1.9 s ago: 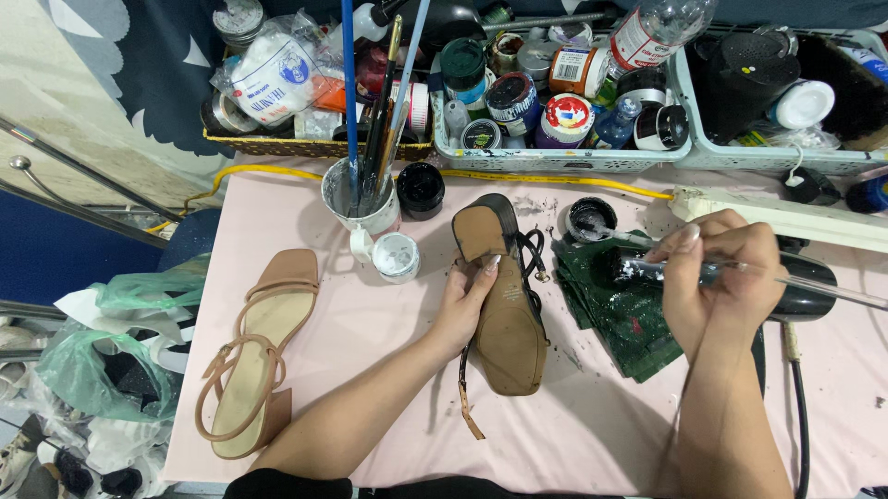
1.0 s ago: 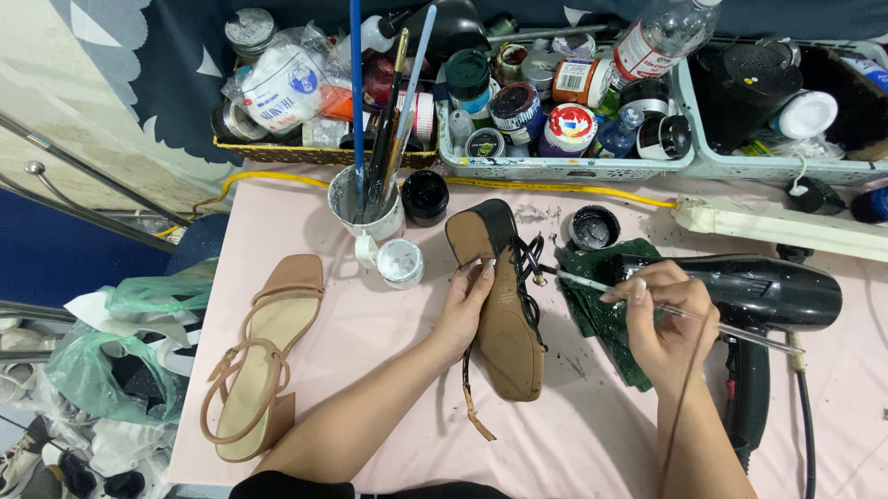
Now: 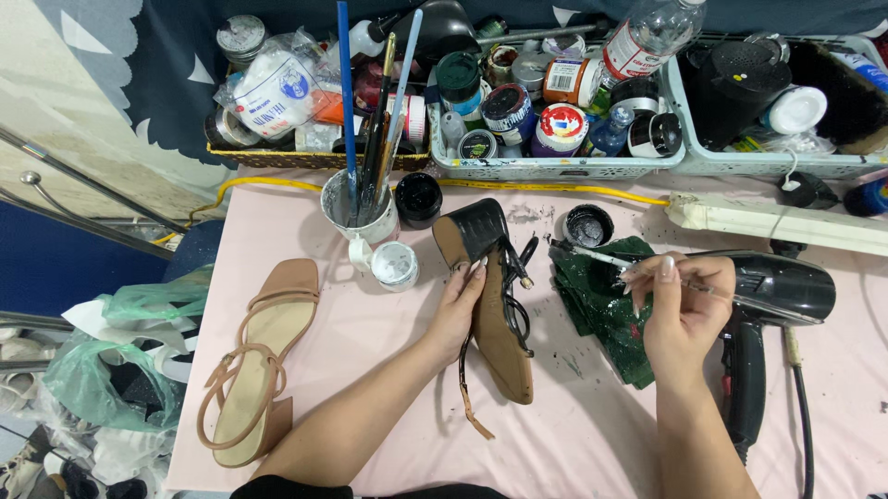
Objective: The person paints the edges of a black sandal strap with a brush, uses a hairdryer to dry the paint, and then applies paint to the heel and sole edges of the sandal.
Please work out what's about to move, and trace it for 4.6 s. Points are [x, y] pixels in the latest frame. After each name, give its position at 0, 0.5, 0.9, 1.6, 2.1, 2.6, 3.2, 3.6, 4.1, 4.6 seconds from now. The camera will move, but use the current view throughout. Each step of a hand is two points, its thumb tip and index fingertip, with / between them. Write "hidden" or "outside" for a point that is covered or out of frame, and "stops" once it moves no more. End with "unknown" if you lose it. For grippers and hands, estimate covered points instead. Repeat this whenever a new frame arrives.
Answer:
clear-handled paintbrush: [683, 283] [664, 256] [648, 250] [644, 250] [630, 263] [626, 262] [653, 348] [634, 368] [636, 366] [624, 369]
left hand: [479, 271]/[491, 264] [476, 268]/[481, 254] [477, 267]/[479, 256] [481, 268]/[474, 254] [483, 270]/[477, 253] [482, 271]/[491, 263] stops
right hand: [670, 263]/[680, 270] [649, 246]/[661, 246] [611, 238]/[622, 239] [619, 240]/[628, 241] [610, 250]/[617, 248] [611, 253]/[618, 250] [613, 320]/[626, 330] [592, 339]/[607, 345] [586, 332]/[602, 335] [573, 338]/[591, 339]

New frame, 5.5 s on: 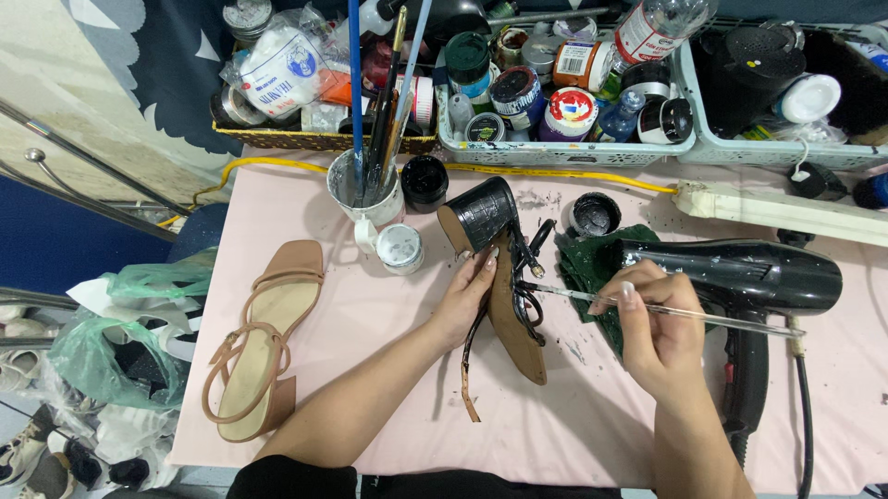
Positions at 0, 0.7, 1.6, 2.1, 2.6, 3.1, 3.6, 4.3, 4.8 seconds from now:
black block-heel sandal: [505, 280] [504, 279] [502, 274] [504, 275] [502, 273] [501, 274] [498, 269] stops
clear-handled paintbrush: [659, 309] [655, 340] [629, 361] [639, 356] [637, 356] [638, 356] [731, 329] [657, 374] [644, 378]
left hand: [491, 262]/[505, 252] [490, 260]/[502, 249] [482, 255]/[489, 239] [484, 254]/[491, 241] [482, 254]/[493, 242] [483, 253]/[496, 240] [476, 254]/[482, 227] [473, 252]/[484, 221] [475, 251]/[486, 220]
right hand: [620, 291]/[631, 301] [605, 301]/[626, 313] [584, 316]/[603, 336] [599, 312]/[614, 330] [598, 314]/[616, 334] [598, 317]/[613, 334] [697, 303]/[721, 301] [606, 340]/[633, 344] [590, 341]/[617, 343]

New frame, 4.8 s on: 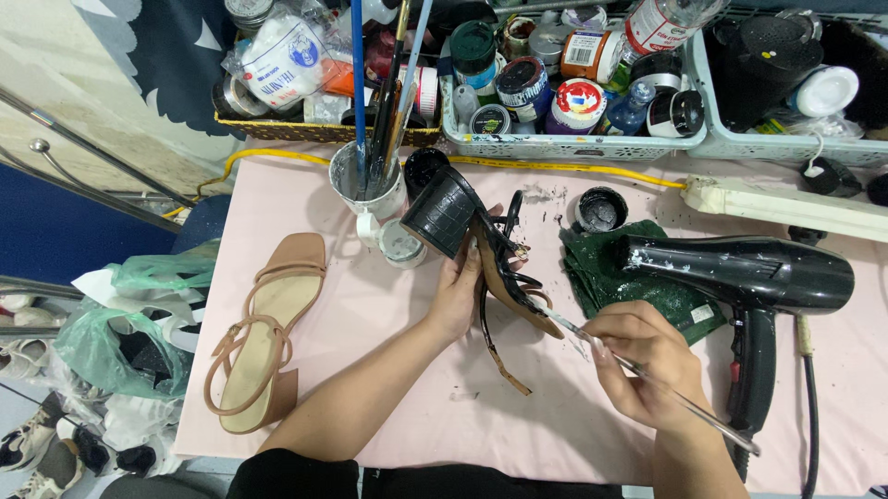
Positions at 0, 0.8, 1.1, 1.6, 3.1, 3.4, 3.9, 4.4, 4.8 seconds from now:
black block-heel sandal: [494, 262] [493, 263] [492, 263] [493, 263] [508, 283] stops
clear-handled paintbrush: [647, 377] [665, 376] [666, 373] [718, 338] [655, 183] [656, 184] [657, 183] [728, 178] [704, 230]
left hand: [476, 244]/[488, 213] [475, 246]/[489, 215] [474, 244]/[488, 215] [475, 244]/[489, 216] [495, 247]/[516, 235] [499, 252]/[514, 233] stops
right hand: [592, 338]/[619, 341] [622, 343]/[644, 349] [627, 344]/[649, 350] [693, 311]/[719, 314] [640, 184]/[661, 178] [625, 190]/[646, 183] [637, 185]/[657, 183] [682, 172]/[693, 177] [655, 217]/[677, 231]

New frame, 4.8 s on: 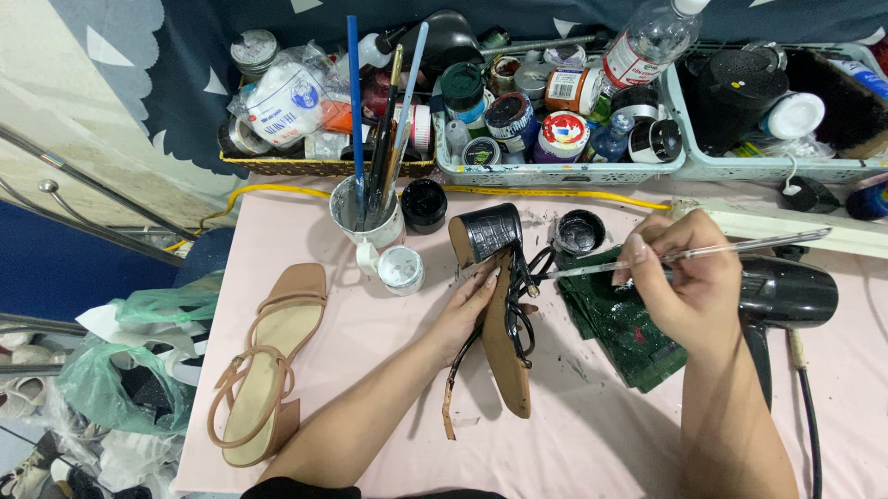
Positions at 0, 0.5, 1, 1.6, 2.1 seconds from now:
clear-handled paintbrush: [683, 255] [663, 255] [675, 253] [655, 251] [654, 250]
right hand: [638, 244]/[658, 256] [624, 244]/[647, 255] [634, 239]/[654, 249] [622, 242]/[640, 251] [623, 239]/[639, 244]

